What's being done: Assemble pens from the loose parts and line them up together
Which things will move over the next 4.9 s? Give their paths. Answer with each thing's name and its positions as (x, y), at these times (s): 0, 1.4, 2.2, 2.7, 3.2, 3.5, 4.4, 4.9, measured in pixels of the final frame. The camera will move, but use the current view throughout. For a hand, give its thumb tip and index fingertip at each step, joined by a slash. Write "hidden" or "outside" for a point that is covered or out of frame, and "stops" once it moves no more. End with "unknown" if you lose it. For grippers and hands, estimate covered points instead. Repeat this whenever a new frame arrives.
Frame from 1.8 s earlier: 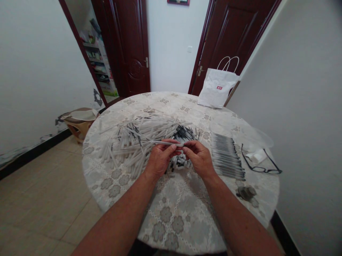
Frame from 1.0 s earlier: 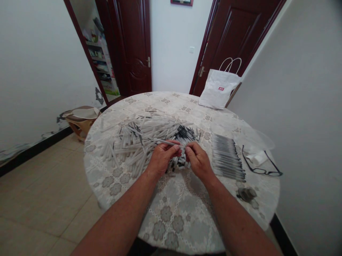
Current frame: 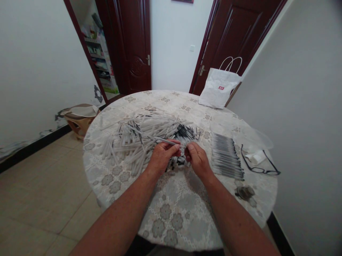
translucent pen barrel: (168, 142) (200, 131) (176, 144) (175, 144) (175, 144) (174, 144) (227, 149) hidden
clear pen cap with black clip: hidden hidden (158, 136) (161, 135) (165, 138) (165, 138) hidden hidden
left hand: (180, 146)/(179, 144) (182, 166)/(185, 165) (157, 136)/(155, 135) (160, 135)/(159, 131) (163, 135)/(163, 134) (162, 134)/(162, 133) (167, 137)/(169, 139) (161, 135)/(163, 137)
right hand: (188, 147)/(187, 153) (207, 139)/(206, 139) (188, 153)/(188, 156) (185, 153)/(186, 155) (184, 151)/(181, 148) (180, 150)/(180, 152) (230, 150)/(227, 150) (223, 149)/(219, 148)

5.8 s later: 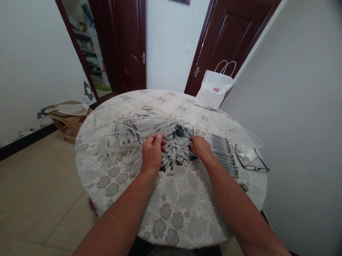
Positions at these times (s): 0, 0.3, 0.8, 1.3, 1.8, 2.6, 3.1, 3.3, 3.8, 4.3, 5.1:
translucent pen barrel: hidden (172, 141) (179, 140) (168, 140) (149, 135) (166, 140) (167, 141) (168, 141) (174, 144) (176, 146) (161, 138)
thin black ink refill: (188, 135) hidden hidden hidden hidden (194, 142) (195, 145) (196, 151) hidden hidden hidden
left hand: (161, 136)/(163, 139) (164, 137)/(165, 140) (179, 147)/(180, 150) (175, 143)/(176, 144) (150, 134)/(156, 137) (172, 139)/(169, 140) (175, 140)/(172, 142) (174, 140)/(171, 142) (181, 146)/(179, 146) (184, 149)/(181, 149) (168, 137)/(165, 137)
right hand: (192, 143)/(191, 142) (179, 142)/(177, 139) (192, 141)/(189, 141) (183, 149)/(181, 147) (175, 145)/(174, 144) (186, 145)/(186, 144) (185, 147)/(186, 145) (185, 148)/(184, 145) (189, 145)/(183, 141) (196, 143)/(187, 135) (172, 175)/(173, 174)

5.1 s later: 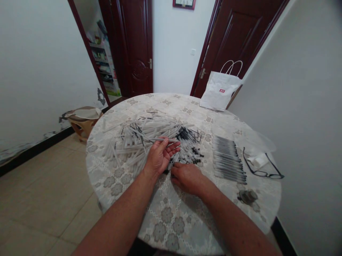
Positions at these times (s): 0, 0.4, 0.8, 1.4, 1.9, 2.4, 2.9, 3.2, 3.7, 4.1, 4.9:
translucent pen barrel: (162, 140) (166, 141) (168, 141) (167, 141) (166, 140) (166, 141) (170, 143) (170, 143) (170, 143) (173, 144) (173, 146)
left hand: (169, 140)/(167, 140) (172, 141)/(170, 141) (173, 142)/(171, 142) (172, 141)/(169, 141) (171, 140)/(169, 140) (173, 142)/(170, 141) (176, 143)/(174, 143) (178, 144)/(176, 144) (178, 145)/(177, 144) (179, 146)/(177, 145) (181, 148)/(179, 147)
right hand: (174, 178)/(175, 177) (192, 147)/(191, 146) (193, 146)/(191, 139) (189, 176)/(185, 173) (176, 173)/(175, 173) (187, 149)/(187, 147) (187, 149)/(187, 147) (187, 150)/(186, 147) (188, 150)/(187, 148) (189, 149)/(187, 154) (191, 152)/(189, 156)

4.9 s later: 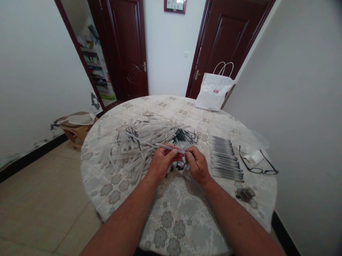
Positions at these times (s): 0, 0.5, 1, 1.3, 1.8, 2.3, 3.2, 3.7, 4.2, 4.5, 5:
translucent pen barrel: (170, 149) (172, 149) (171, 149) (172, 150) (172, 148) (175, 147) (180, 146) (176, 146) (175, 148) (175, 145) (182, 150)
clear pen cap with black clip: hidden hidden hidden hidden hidden hidden (163, 142) (162, 141) (164, 143) (165, 141) (174, 146)
left hand: (178, 150)/(176, 149) (178, 151)/(177, 150) (178, 151)/(176, 150) (179, 151)/(177, 151) (179, 150)/(176, 149) (187, 177)/(192, 176) (161, 140)/(159, 141) (162, 141)/(159, 141) (162, 140)/(161, 141) (163, 140)/(161, 140) (175, 145)/(173, 144)

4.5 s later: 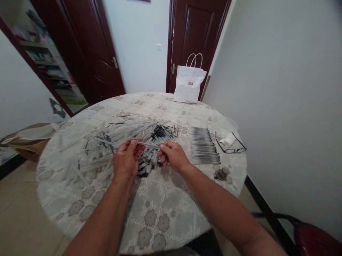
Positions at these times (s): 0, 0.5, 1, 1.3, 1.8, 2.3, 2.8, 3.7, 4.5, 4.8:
translucent pen barrel: (151, 144) (157, 148) (204, 144) hidden hidden hidden hidden hidden hidden hidden
thin black ink refill: hidden hidden hidden hidden hidden (150, 149) (132, 153) (137, 146) hidden hidden
clear pen cap with black clip: (138, 142) (148, 145) hidden hidden hidden hidden hidden hidden hidden hidden
left hand: (136, 141)/(135, 141) (148, 144)/(148, 144) (138, 143)/(140, 144) (134, 143)/(136, 144) (135, 143)/(138, 145) (126, 144)/(130, 144) (117, 144)/(123, 145) (119, 145)/(125, 146) (124, 145)/(128, 147) (132, 145)/(136, 147)
right hand: (159, 146)/(159, 149) (164, 154)/(163, 155) (208, 145)/(206, 145) (205, 144)/(203, 145) (179, 145)/(179, 142) (158, 150)/(158, 147) (140, 159)/(139, 159) (147, 146)/(146, 143) (162, 141)/(161, 140) (165, 142)/(162, 140)

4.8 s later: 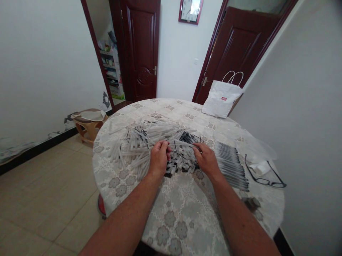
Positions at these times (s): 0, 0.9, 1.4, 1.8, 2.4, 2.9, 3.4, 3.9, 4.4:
translucent pen barrel: (184, 144) (177, 146) (174, 145) (173, 142) (171, 142) (180, 148) (173, 142) stops
thin black ink refill: hidden (192, 148) (196, 145) (204, 142) (200, 138) hidden hidden hidden hidden
left hand: (168, 143)/(169, 145) (174, 143)/(175, 145) (173, 142)/(174, 144) (171, 141)/(172, 143) (172, 142)/(171, 141) (178, 146)/(180, 147) (170, 141)/(172, 142) (170, 141)/(170, 141) (170, 141)/(170, 142)
right hand: (194, 149)/(192, 146) (194, 150)/(194, 143) (208, 142)/(209, 139) (210, 142)/(212, 140) (208, 143)/(206, 142) (194, 154)/(191, 151) (200, 150)/(197, 149) (184, 170)/(181, 164) (181, 171)/(178, 167)

